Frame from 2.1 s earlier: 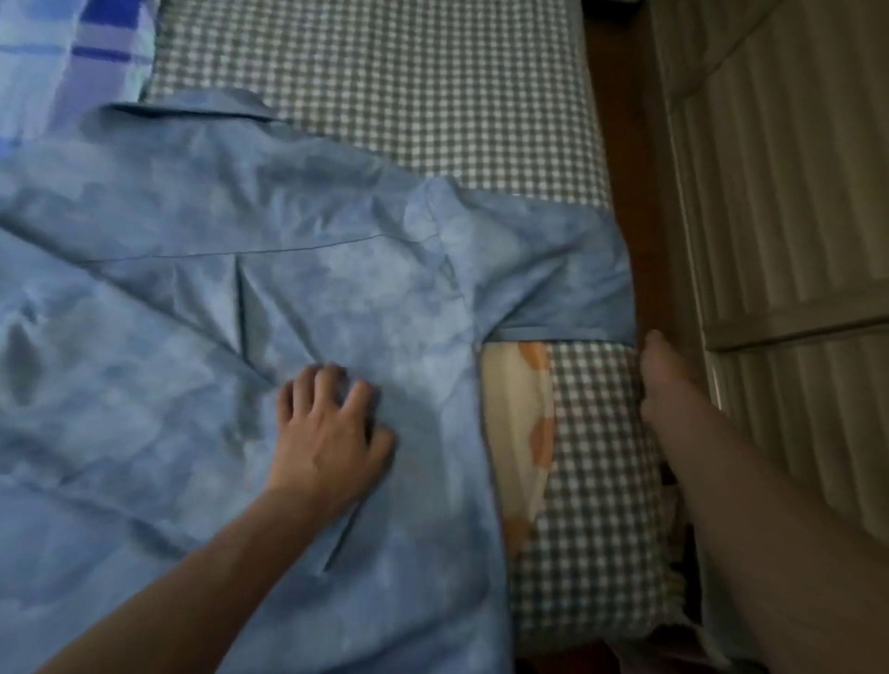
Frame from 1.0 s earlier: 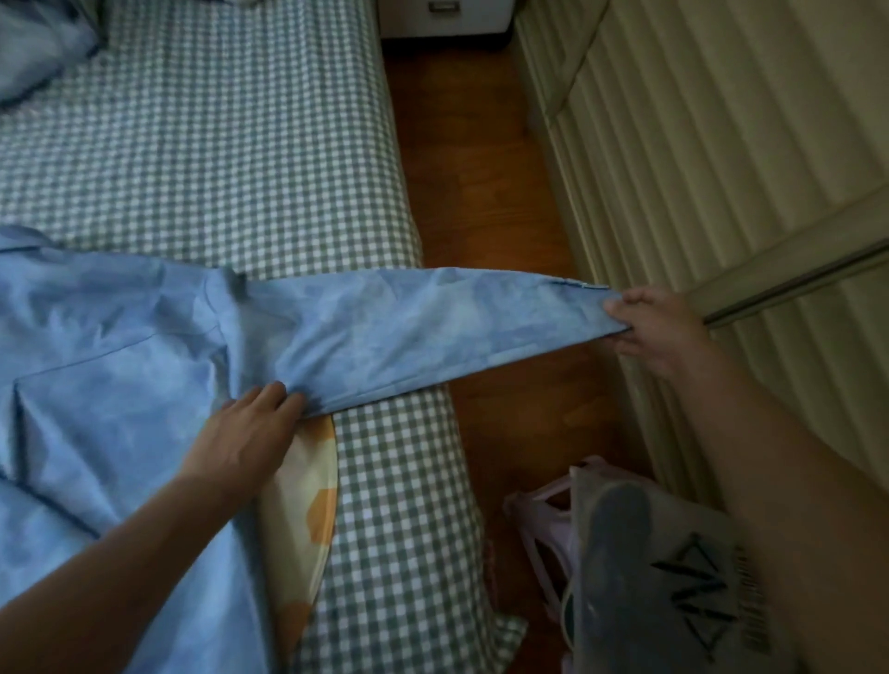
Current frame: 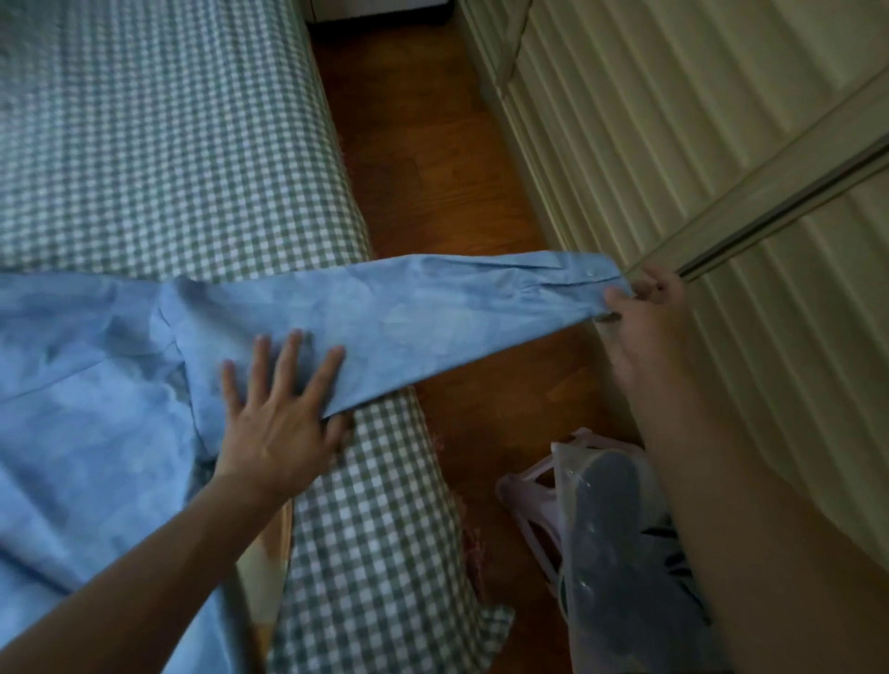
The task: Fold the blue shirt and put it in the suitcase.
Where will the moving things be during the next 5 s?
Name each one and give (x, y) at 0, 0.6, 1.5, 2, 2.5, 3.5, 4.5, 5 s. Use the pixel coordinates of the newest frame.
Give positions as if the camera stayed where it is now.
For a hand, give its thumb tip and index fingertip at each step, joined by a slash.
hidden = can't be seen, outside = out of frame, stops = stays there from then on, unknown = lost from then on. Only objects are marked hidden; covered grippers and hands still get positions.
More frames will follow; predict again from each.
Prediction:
light blue button-up shirt: (139, 417) (104, 441) outside outside outside outside outside outside
left hand: (345, 411)/(335, 351) (356, 442)/(353, 390) outside outside outside outside outside outside
right hand: (601, 296)/(628, 270) (485, 348)/(494, 324) (57, 657)/(72, 591) (136, 437)/(199, 400) (98, 332)/(136, 321) (171, 449)/(182, 435) (180, 536)/(213, 538) (218, 553)/(217, 535)

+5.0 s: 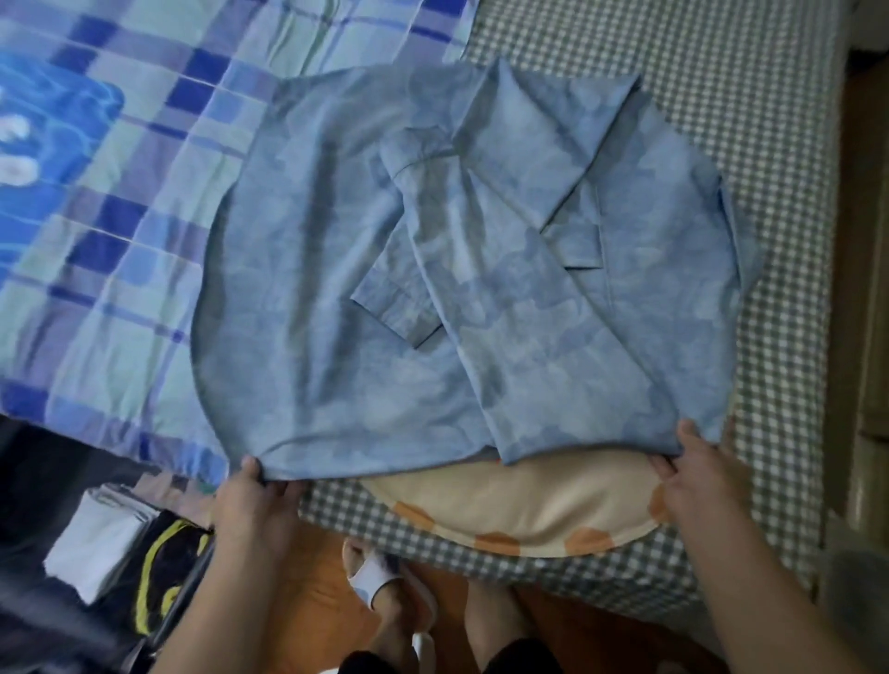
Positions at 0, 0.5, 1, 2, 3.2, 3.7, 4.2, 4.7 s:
light blue button-up shirt: (465, 271) (445, 336) (440, 335) (473, 289) (505, 286) (476, 275) (446, 281) (462, 256)
left hand: (256, 454)/(266, 448) (223, 514)/(229, 509) (157, 512)/(148, 473) (473, 343)/(455, 310) (422, 345)/(408, 300) (299, 310)/(288, 302) (359, 195)/(371, 149) (482, 97)/(472, 103)
right hand: (676, 417)/(691, 406) (665, 494)/(677, 484) (710, 499)/(750, 477) (693, 419)/(702, 401) (518, 334)/(526, 294) (566, 317)/(581, 287) (578, 207)/(582, 170) (565, 146)/(574, 136)

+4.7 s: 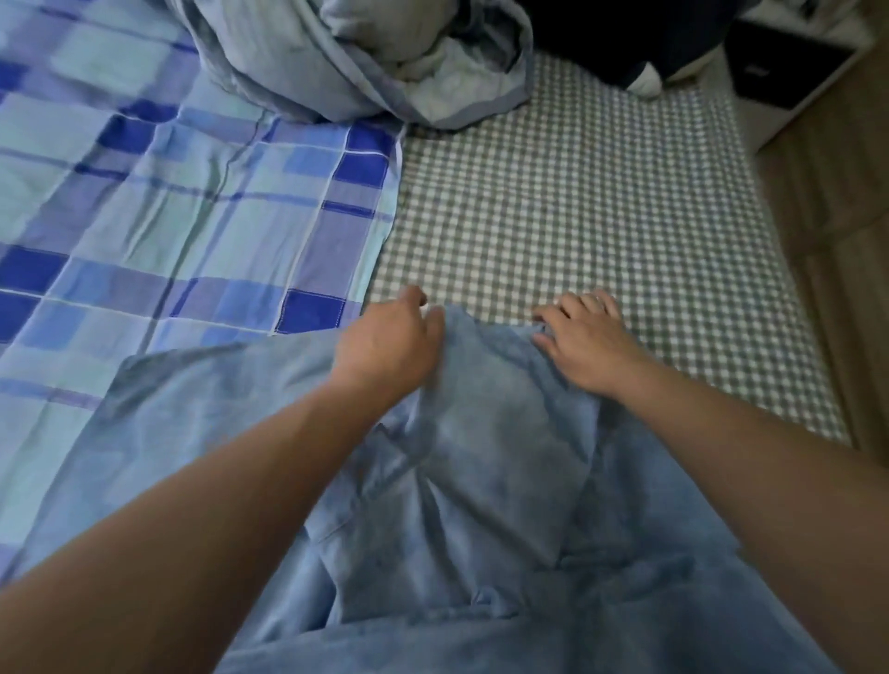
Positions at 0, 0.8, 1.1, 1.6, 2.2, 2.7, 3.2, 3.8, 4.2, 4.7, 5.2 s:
light blue button-up shirt: (431, 500) (451, 500) (457, 589) outside (478, 628) (505, 618) (517, 621) outside outside outside outside
left hand: (431, 307)/(416, 305) (375, 345)/(346, 336) (163, 426)/(167, 410) outside (564, 654)/(565, 569) (568, 659)/(560, 573) (490, 615)/(466, 529) outside outside (92, 662)/(79, 577) outside
right hand: (534, 331)/(538, 311) (539, 351)/(549, 321) (642, 376)/(642, 373) (703, 581)/(692, 569) (706, 415)/(704, 406) (676, 513)/(693, 459) (631, 527)/(632, 479) outside/(369, 592) outside/(344, 591) outside/(300, 638) outside/(196, 591)

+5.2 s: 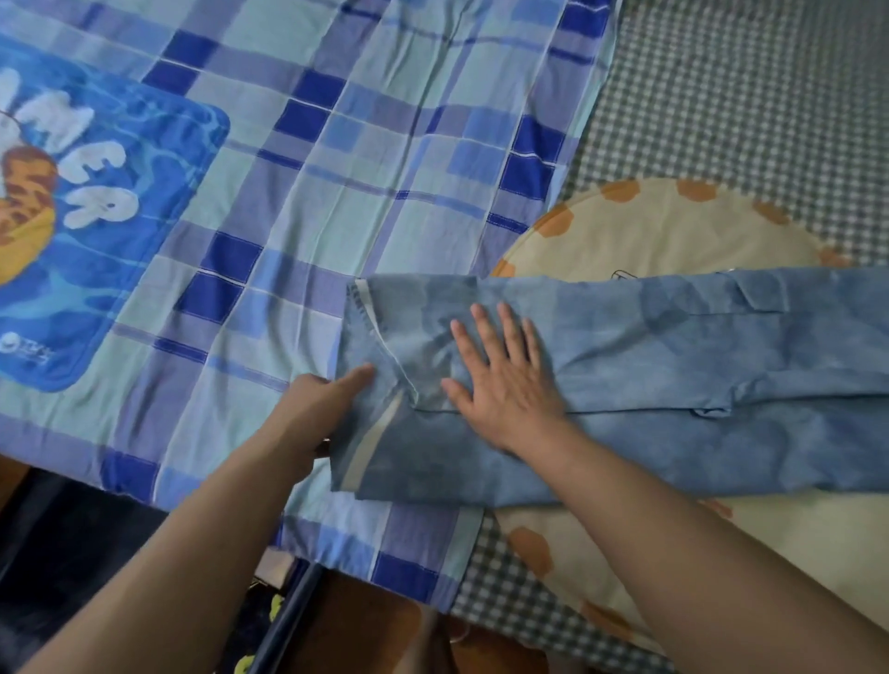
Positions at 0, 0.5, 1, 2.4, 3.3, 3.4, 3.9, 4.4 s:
light blue button-up shirt: (639, 386) (775, 393) (758, 398) (659, 337) (660, 346) (654, 346) (653, 335) (638, 341)
left hand: (375, 367)/(363, 401) (611, 374)/(617, 326) (570, 289)/(553, 246) (549, 475)/(595, 417) (564, 393)/(544, 418) (551, 399)/(539, 404) (661, 412)/(638, 352) (623, 362)/(621, 323)
right hand: (447, 378)/(460, 320) (651, 307)/(596, 307) (622, 386)/(639, 337) (741, 521)/(704, 434) (771, 422)/(743, 450) (764, 422)/(744, 454) (700, 404)/(704, 350) (688, 404)/(670, 351)

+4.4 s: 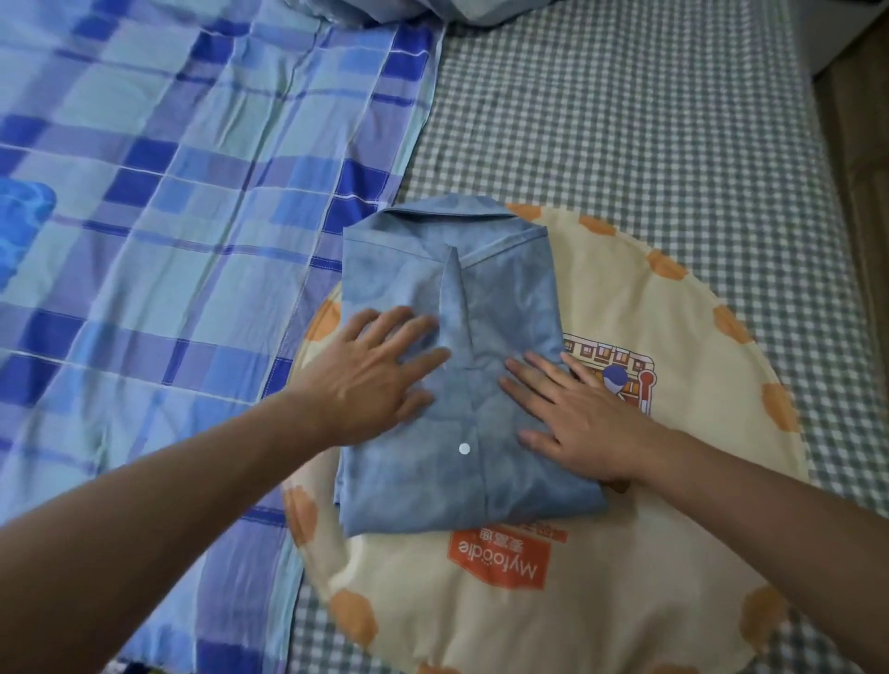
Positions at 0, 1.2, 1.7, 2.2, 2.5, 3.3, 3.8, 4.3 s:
light blue button-up shirt: (458, 368) (464, 364) (460, 382) (441, 362) (436, 361) (432, 361) (586, 334) (468, 415)
left hand: (431, 395)/(439, 352) (337, 494)/(409, 415) (325, 462)/(366, 441) (371, 360)/(360, 306) (455, 361)/(424, 307) (462, 380)/(438, 334) (570, 306)/(558, 285) (367, 396)/(358, 399)
right hand: (517, 427)/(503, 373) (596, 420)/(538, 380) (567, 429)/(559, 418) (552, 321)/(551, 351) (490, 318)/(507, 273) (477, 329)/(501, 284) (628, 292)/(642, 247) (458, 442)/(452, 407)

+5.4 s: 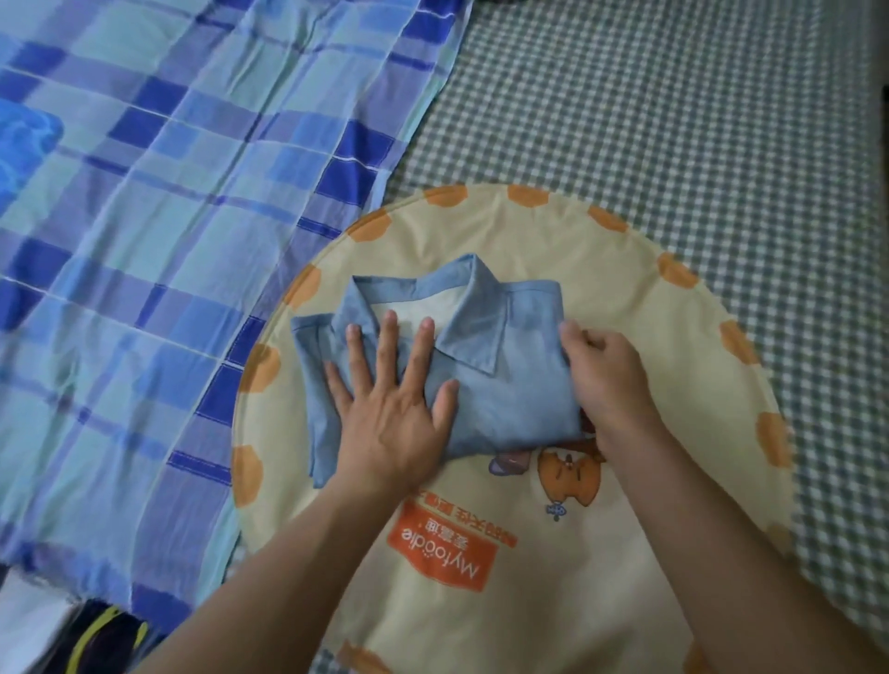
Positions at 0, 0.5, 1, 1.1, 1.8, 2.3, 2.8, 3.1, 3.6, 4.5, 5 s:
light blue button-up shirt: (442, 372) (424, 370) (421, 368) (420, 377) outside outside outside outside outside outside outside
left hand: (448, 377)/(420, 319) (406, 361)/(358, 311) (361, 352)/(295, 351) (360, 354)/(327, 370) outside outside outside outside outside outside outside
right hand: (561, 319)/(564, 336) (555, 303)/(568, 293) (475, 341)/(547, 292) (467, 346)/(527, 336) outside outside (6, 511)/(40, 479) (62, 510)/(85, 479) outside outside outside

